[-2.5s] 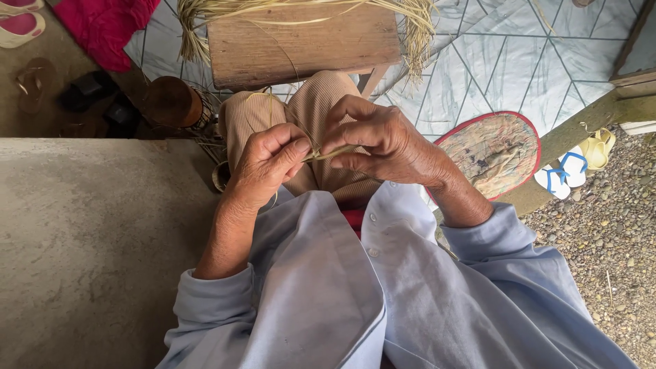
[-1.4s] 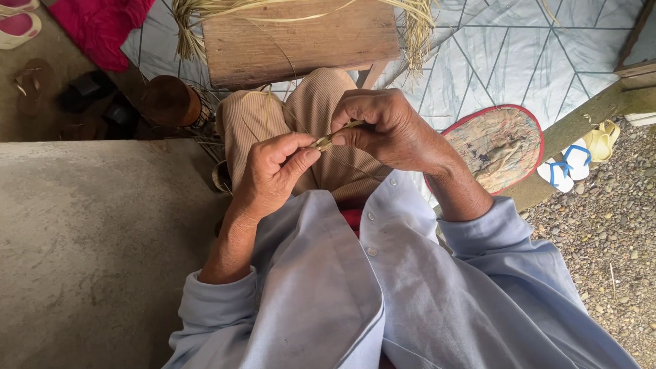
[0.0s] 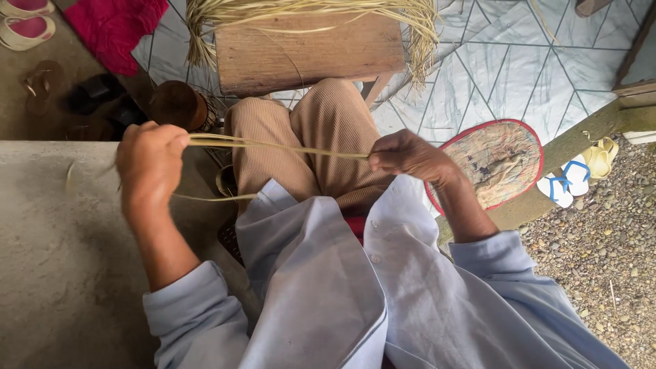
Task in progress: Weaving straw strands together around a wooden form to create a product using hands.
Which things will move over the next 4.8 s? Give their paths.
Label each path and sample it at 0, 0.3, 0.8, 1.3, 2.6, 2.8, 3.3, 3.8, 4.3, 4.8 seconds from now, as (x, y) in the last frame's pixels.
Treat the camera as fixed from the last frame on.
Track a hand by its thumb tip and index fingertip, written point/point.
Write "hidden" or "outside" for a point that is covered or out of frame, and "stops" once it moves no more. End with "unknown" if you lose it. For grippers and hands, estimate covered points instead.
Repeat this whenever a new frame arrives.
small bunch of straw strands: (261, 146) (256, 152) (277, 162) (261, 157) (283, 131) (283, 132) (279, 130) (270, 133) (271, 133) (254, 110)
left hand: (182, 138)/(187, 136) (263, 84)/(271, 79) (298, 91)/(299, 95) (191, 143)/(193, 145) (319, 136)/(321, 142) (321, 137)/(321, 142) (328, 140)/(327, 140) (324, 141)/(321, 137) (320, 137)/(317, 134) (216, 98)/(206, 93)
right hand: (368, 162)/(373, 172) (340, 174)/(336, 175) (339, 175)/(341, 181) (339, 169)/(343, 177) (338, 147)/(331, 171) (332, 157)/(327, 176) (330, 160)/(329, 156) (328, 160)/(327, 174) (331, 156)/(332, 159) (363, 145)/(363, 150)

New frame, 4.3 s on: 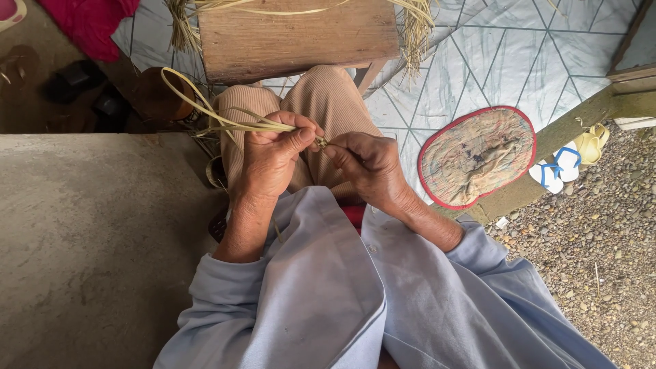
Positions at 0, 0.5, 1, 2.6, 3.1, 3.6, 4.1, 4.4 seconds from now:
small bunch of straw strands: (261, 125) (244, 99) (280, 91) (312, 98) (320, 104) (316, 90) (330, 68) (269, 74)
single straw strand: (287, 12) (287, 12) (287, 12) (287, 12) (287, 12) (287, 12) (287, 12) (293, 33)
left hand: (313, 129)/(310, 125) (201, 87)/(190, 82) (316, 129)/(316, 117) (344, 128)/(340, 125) (341, 128)/(337, 125) (337, 128)/(337, 124) (341, 123)/(342, 118) (321, 116)/(319, 103)
right hand: (325, 149)/(326, 152) (358, 136)/(358, 141) (346, 129)/(347, 134) unknown

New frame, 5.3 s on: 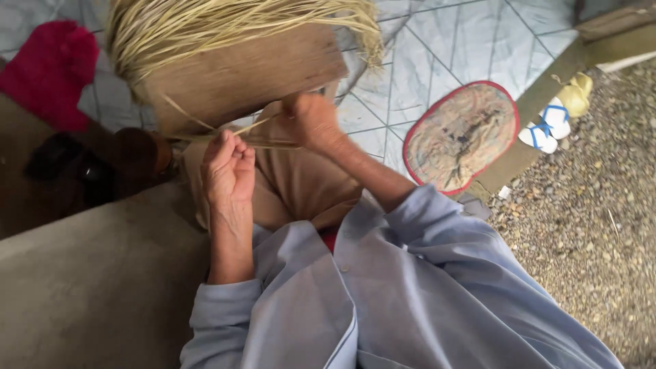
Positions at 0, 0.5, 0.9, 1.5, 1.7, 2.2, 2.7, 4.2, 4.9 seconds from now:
single straw strand: (246, 129) (209, 119) (225, 160) (228, 178) (227, 182) (184, 178) (121, 166) (212, 171) (213, 177)
left hand: (226, 134)/(225, 134) (114, 146)/(131, 153) (294, 158)/(280, 141) (288, 159)/(284, 150) (288, 158)/(284, 153) (256, 138)/(250, 144) (250, 156)/(251, 154) (307, 183)/(306, 181) (295, 178)/(289, 183)
right hand: (283, 119)/(287, 114) (355, 105)/(356, 110) (296, 147)/(294, 152) (289, 161)/(292, 168) (287, 165)/(291, 173) (294, 182)/(295, 193) (326, 179)/(321, 185) (313, 188)/(316, 196) (301, 191)/(301, 202)

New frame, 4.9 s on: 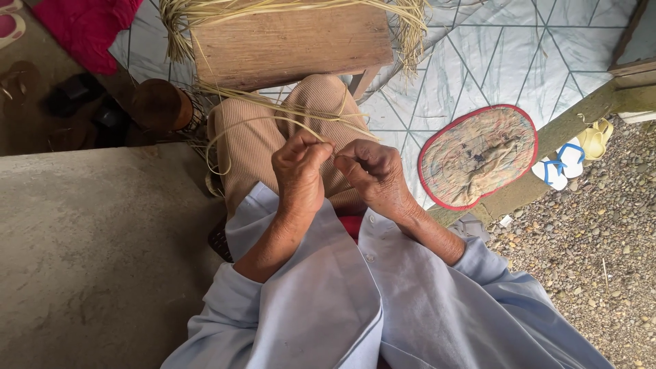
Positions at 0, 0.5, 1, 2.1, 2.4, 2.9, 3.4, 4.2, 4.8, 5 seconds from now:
single straw strand: (266, 118) (260, 99) (247, 104) (186, 94) (229, 138) (243, 147) (254, 128) (260, 138) (338, 130) (340, 122)
left hand: (332, 145)/(326, 149) (255, 82)/(256, 87) (331, 126)/(324, 128) (328, 139)/(337, 133) (343, 135)/(353, 132) (344, 142)/(346, 142) (320, 127)/(322, 126) (329, 143)/(331, 142) (283, 124)/(284, 123) (268, 126)/(269, 124)
right hand: (338, 157)/(336, 168) (340, 158)/(337, 166) (334, 135)/(332, 140) (355, 140)/(353, 145) (360, 137)/(355, 142) (352, 145)/(351, 145) (393, 172)/(394, 171) (349, 141)/(343, 136) (425, 148)/(424, 148) (445, 126)/(449, 127)

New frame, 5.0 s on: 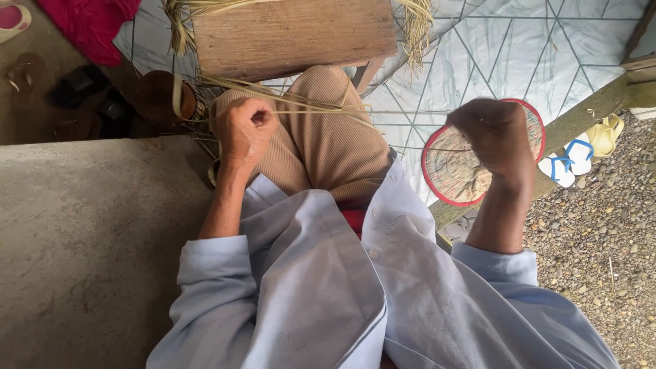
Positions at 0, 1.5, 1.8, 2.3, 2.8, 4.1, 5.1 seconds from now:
single straw strand: (343, 112) (335, 126) (322, 121) (320, 108) (330, 107) (310, 175) (445, 56)
left hand: (271, 116)/(272, 114) (320, 126)/(322, 124) (316, 123)/(318, 119) (186, 84)/(182, 69) (187, 97)/(162, 81) (345, 141)/(349, 138) (233, 102)/(213, 85)
right hand: (451, 116)/(454, 116) (370, 124)/(358, 110) (329, 124)/(327, 123) (346, 107)/(349, 117) (346, 111)/(348, 119) (355, 138)/(354, 140) (489, 110)/(489, 117)

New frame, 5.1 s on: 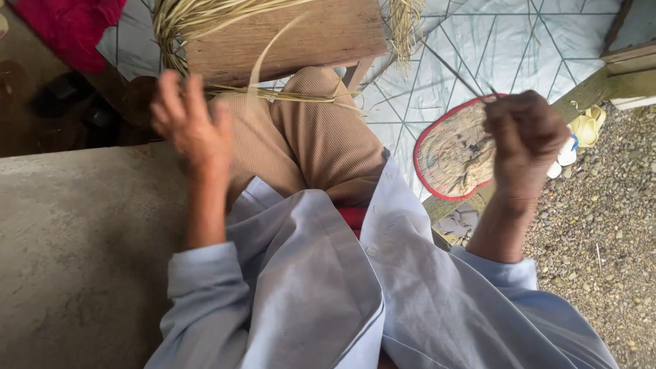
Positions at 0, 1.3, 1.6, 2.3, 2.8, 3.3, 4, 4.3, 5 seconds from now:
single straw strand: (441, 59) (270, 73) (285, 121) (328, 61) (279, 123) (274, 132) (348, 119) (340, 112) (321, 109)
left hand: (230, 109)/(209, 92) (285, 117)/(275, 114) (323, 129)/(330, 134) (296, 110)/(297, 124) (203, 60)/(218, 63) (154, 65)/(166, 69) (341, 120)/(344, 109) (344, 120)/(339, 117) (294, 126)/(291, 135)
right hand: (486, 112)/(486, 119) (400, 127)/(400, 139) (334, 174)/(341, 180) (362, 148)/(362, 152) (374, 187)/(393, 200) (418, 189)/(433, 205) (360, 125)/(357, 125) (352, 120)/(347, 121) (410, 79)/(413, 66)

